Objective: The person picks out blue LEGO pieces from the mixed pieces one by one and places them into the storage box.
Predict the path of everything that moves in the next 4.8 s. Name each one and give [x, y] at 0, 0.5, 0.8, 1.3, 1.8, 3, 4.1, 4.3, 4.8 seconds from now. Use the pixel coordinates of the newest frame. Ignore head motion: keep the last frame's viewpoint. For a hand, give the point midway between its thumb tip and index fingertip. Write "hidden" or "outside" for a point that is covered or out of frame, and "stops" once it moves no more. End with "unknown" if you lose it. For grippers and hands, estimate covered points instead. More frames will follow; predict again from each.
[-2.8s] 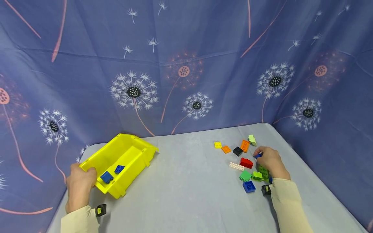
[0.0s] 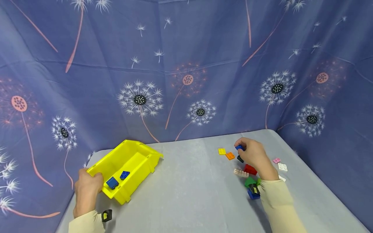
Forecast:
small blue LEGO piece: [240, 148] [223, 141] [211, 139] [191, 137] [178, 137] [141, 148] [122, 162] [121, 163] [121, 177]
right hand: [242, 149] [224, 143] [212, 141] [192, 138] [178, 139] [141, 151] [124, 167] [122, 168] [122, 170]

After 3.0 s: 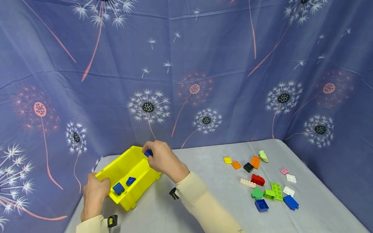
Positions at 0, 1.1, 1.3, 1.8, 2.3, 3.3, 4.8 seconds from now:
small blue LEGO piece: [148, 153] [130, 166] [128, 168] [128, 181] stops
right hand: [149, 156] [131, 171] [129, 172] [130, 174] [135, 168] [176, 161] [231, 178]

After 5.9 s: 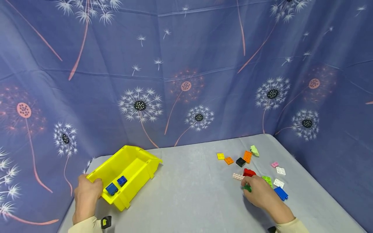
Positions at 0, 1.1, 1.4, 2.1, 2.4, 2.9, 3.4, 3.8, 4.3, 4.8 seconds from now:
square blue LEGO brick: hidden [251, 195] [251, 193] [249, 186] [246, 182] [239, 174] [232, 167] [223, 162] [212, 159] [200, 158]
right hand: [247, 192] [253, 200] [252, 199] [249, 191] [246, 185] [239, 178] [231, 171] [222, 165] [211, 162] [198, 161]

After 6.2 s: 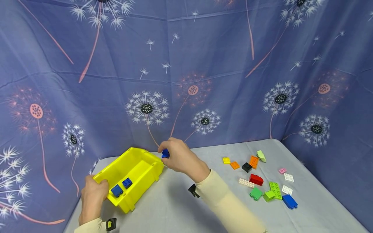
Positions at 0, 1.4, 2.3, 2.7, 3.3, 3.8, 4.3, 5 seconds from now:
square blue LEGO brick: [166, 153] [133, 164] [121, 194] stops
right hand: [162, 158] [130, 168] [129, 171] [133, 168] [149, 163] [175, 159] [205, 158] [240, 161]

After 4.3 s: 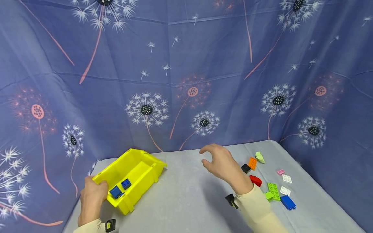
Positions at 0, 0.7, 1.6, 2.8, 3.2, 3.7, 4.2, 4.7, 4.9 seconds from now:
small white LEGO plate: [285, 191] [285, 191] [285, 191] hidden hidden [282, 185] [283, 173] [281, 183] [282, 185]
right hand: [204, 159] [239, 162] [267, 166] [286, 190] [289, 192] [289, 189] [286, 177] [289, 189] [290, 191]

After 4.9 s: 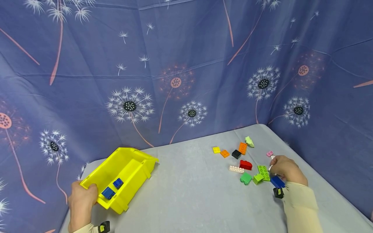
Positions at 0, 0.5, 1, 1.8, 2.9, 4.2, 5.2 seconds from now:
long blue LEGO brick: [277, 182] [277, 182] [277, 182] [276, 182] [270, 157] [201, 145] [154, 151]
right hand: [278, 172] [281, 172] [280, 175] [281, 182] [272, 160] [201, 146] [153, 152]

